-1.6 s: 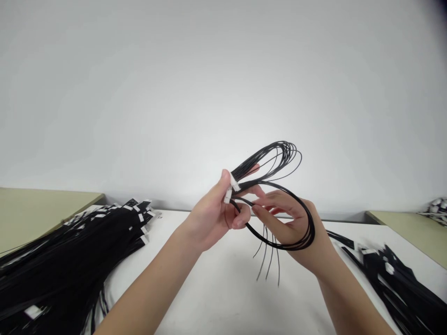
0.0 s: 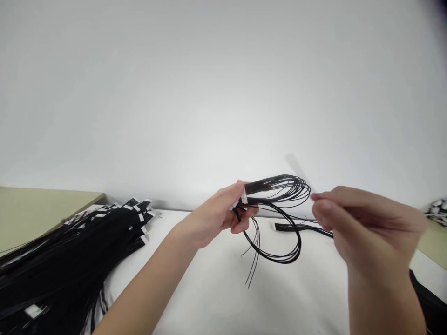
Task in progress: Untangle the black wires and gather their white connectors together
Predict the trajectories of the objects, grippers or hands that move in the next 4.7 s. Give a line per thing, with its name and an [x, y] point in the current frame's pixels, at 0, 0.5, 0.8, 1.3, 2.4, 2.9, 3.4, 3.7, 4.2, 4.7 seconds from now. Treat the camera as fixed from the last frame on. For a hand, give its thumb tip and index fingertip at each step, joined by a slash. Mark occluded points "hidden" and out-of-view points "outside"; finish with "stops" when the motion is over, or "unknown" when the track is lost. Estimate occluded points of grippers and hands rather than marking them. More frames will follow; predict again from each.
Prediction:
black wire harness with white connectors: [276, 198] [277, 198] [277, 198] [277, 195] [273, 185] [278, 188] [285, 192] [283, 187] [282, 182] [279, 178]
left hand: [244, 180]/[257, 204] [247, 183]/[262, 209] [250, 185]/[264, 209] [250, 185]/[269, 212] [230, 171]/[254, 185] [233, 174]/[268, 209] [239, 178]/[275, 215] [240, 176]/[276, 204] [232, 174]/[279, 205] [223, 178]/[276, 204]
right hand: [315, 204]/[324, 204] [296, 218]/[305, 233] [295, 206]/[303, 222] [280, 205]/[278, 209] [276, 203]/[278, 210] [257, 208]/[256, 224] [252, 215]/[265, 230] [255, 213]/[257, 220] [263, 216]/[258, 211] [261, 235]/[248, 236]

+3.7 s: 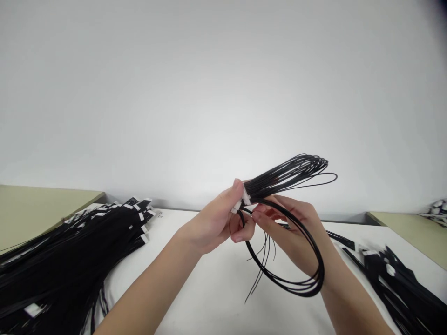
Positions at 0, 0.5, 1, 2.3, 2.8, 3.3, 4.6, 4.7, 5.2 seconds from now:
black wire harness with white connectors: [285, 187] [285, 181] [281, 177] [274, 182] [275, 197] [275, 195] [274, 194] [274, 194] [268, 179]
left hand: [242, 176]/[278, 204] [235, 174]/[282, 205] [225, 177]/[278, 204] [223, 179]/[246, 174] [245, 179]/[266, 197] [242, 179]/[263, 199] [252, 185]/[270, 213] [252, 185]/[270, 212] [228, 170]/[255, 174]
right hand: [256, 213]/[259, 220] [265, 216]/[260, 210] [263, 235]/[250, 236] [338, 212]/[332, 227] [363, 178]/[351, 168] [300, 212]/[300, 223] [282, 205]/[280, 208] [283, 206]/[280, 209] [302, 193]/[304, 185]

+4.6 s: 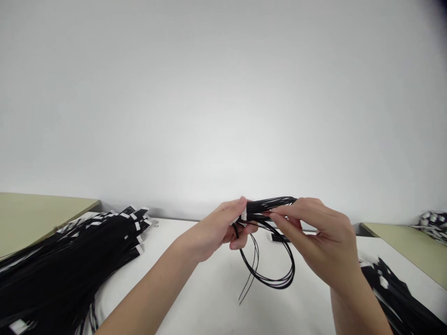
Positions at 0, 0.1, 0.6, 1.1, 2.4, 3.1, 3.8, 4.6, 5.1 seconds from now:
black wire harness with white connectors: [269, 207] [269, 206] [263, 193] [264, 189] [271, 205] [271, 204] [270, 206] [270, 193] [270, 191]
left hand: [248, 198]/[265, 224] [248, 198]/[265, 223] [227, 184]/[251, 188] [227, 183]/[249, 182] [242, 193]/[264, 206] [247, 197]/[265, 214] [249, 199]/[264, 226] [229, 185]/[253, 184] [228, 185]/[251, 183]
right hand: [276, 217]/[274, 220] [277, 218]/[274, 221] [294, 207]/[295, 199] [258, 221]/[259, 229] [330, 207]/[344, 206] [280, 228]/[287, 241] [275, 217]/[273, 219] [295, 198]/[289, 198] [257, 225]/[253, 233]

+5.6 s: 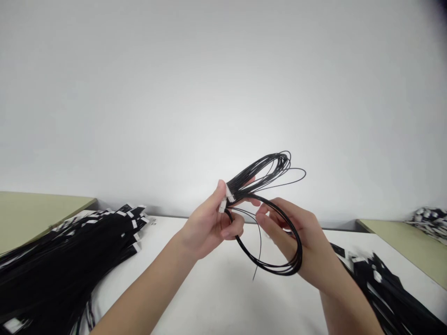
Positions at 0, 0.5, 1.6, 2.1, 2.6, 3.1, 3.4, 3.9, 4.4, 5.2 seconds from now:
black wire harness with white connectors: [264, 184] [267, 203] [267, 202] [267, 202] [267, 202] [267, 202] [267, 204] [265, 204] [264, 203] [263, 200]
left hand: [225, 179]/[253, 181] [234, 187]/[258, 196] [238, 190]/[263, 207] [238, 190]/[264, 208] [239, 188]/[254, 212] [239, 188]/[249, 213] [238, 188]/[254, 210] [236, 189]/[258, 208] [237, 187]/[260, 207] [237, 190]/[262, 206]
right hand: [259, 218]/[260, 223] [322, 183]/[314, 180] [285, 207]/[286, 213] [283, 208]/[281, 210] [285, 208]/[282, 210] [286, 211]/[283, 211] [285, 213]/[283, 213] [283, 210]/[278, 210] [283, 209]/[278, 210] [276, 209]/[271, 210]

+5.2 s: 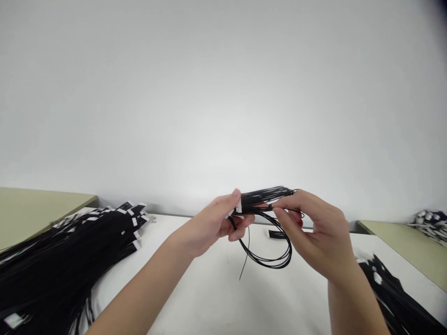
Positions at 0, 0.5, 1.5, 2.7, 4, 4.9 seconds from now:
black wire harness with white connectors: [267, 202] [265, 203] [258, 184] [266, 201] stops
left hand: [240, 191]/[265, 207] [237, 189]/[266, 205] [224, 177]/[248, 178] [245, 193]/[256, 213] [247, 196]/[247, 224] [246, 195]/[256, 222]
right hand: [279, 211]/[275, 212] [279, 210]/[274, 208] [315, 208]/[303, 202] [286, 220]/[282, 226] [287, 222]/[284, 230] [278, 218]/[275, 224]

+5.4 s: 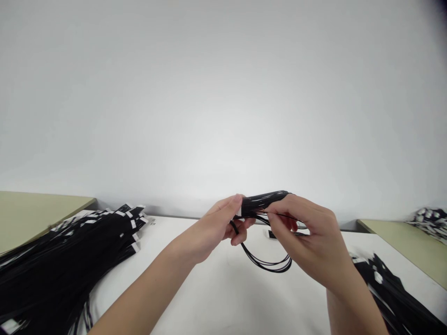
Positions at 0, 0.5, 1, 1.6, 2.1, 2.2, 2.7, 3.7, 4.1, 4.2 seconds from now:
black wire harness with white connectors: [264, 204] [265, 204] [264, 202] [308, 188] [297, 188] [286, 192] [312, 212] [292, 213] [285, 215] [282, 210]
left hand: [245, 194]/[253, 220] [242, 193]/[256, 218] [245, 194]/[258, 211] [243, 208]/[254, 189] [238, 203]/[246, 177] [246, 205]/[249, 178] [280, 255]/[282, 247] [249, 253]/[254, 232] [246, 226]/[252, 215] [245, 216]/[248, 201]
right hand: [274, 219]/[270, 224] [277, 216]/[273, 215] [262, 213]/[271, 187] [371, 175]/[339, 169] [363, 180]/[342, 174] [344, 180]/[322, 177] [335, 183]/[301, 205] [294, 184]/[284, 211] [293, 179]/[284, 210] [293, 175]/[283, 204]

